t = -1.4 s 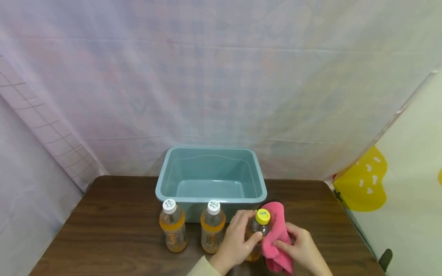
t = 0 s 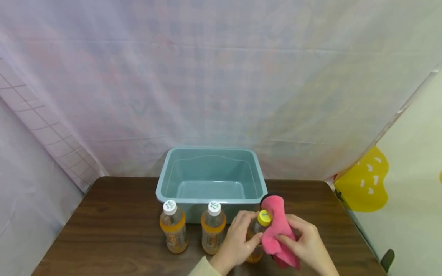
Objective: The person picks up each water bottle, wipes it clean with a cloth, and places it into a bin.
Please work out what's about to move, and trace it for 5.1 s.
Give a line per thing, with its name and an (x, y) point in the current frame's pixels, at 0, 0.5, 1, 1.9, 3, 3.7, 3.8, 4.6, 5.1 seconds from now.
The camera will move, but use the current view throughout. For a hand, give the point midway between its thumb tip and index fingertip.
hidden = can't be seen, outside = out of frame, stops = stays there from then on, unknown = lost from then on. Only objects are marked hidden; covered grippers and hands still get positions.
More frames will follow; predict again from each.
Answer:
pink cloth with black trim: (278, 231) (276, 243) (267, 260) (295, 247) (298, 250) (292, 251) stops
right hand: (280, 226) (279, 237) (271, 248) (301, 247) (295, 251) (290, 223) (287, 216) (265, 199) (266, 199)

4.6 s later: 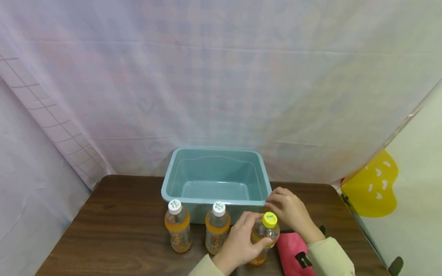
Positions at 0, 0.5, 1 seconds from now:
yellow-capped plastic bottle: (264, 238) (265, 240) (260, 229)
left hand: (273, 224) (276, 225) (271, 212)

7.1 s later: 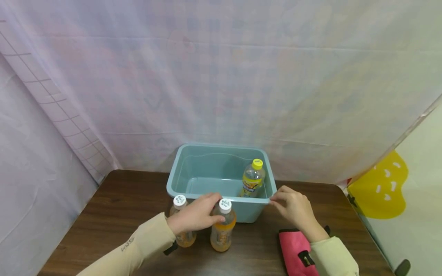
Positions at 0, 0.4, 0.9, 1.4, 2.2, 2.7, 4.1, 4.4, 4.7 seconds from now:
pink cloth with black trim: (297, 252) (297, 252) (297, 252) (297, 252) (303, 250) (302, 251) hidden (276, 241) (258, 235)
right hand: (275, 199) (276, 199) (298, 211) (306, 242) (301, 253) (302, 254) unknown

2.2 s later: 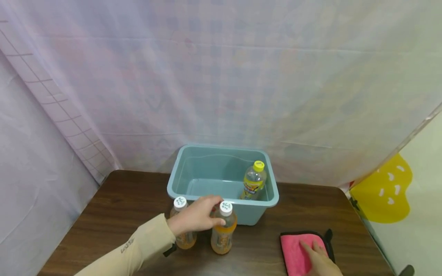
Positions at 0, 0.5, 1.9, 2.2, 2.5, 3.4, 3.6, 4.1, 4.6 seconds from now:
pink cloth with black trim: (305, 255) (304, 255) hidden (277, 245) (259, 239) (235, 229) (234, 230) (236, 236) (234, 248)

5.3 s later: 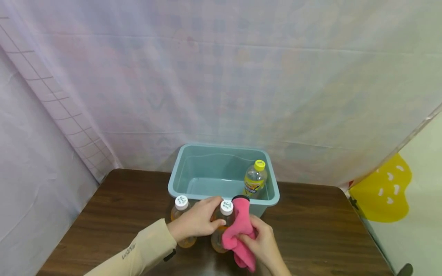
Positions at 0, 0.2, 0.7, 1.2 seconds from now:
pink cloth with black trim: (240, 231) (237, 227) (240, 231) (237, 248)
right hand: (243, 225) (242, 220) (243, 223) (241, 239)

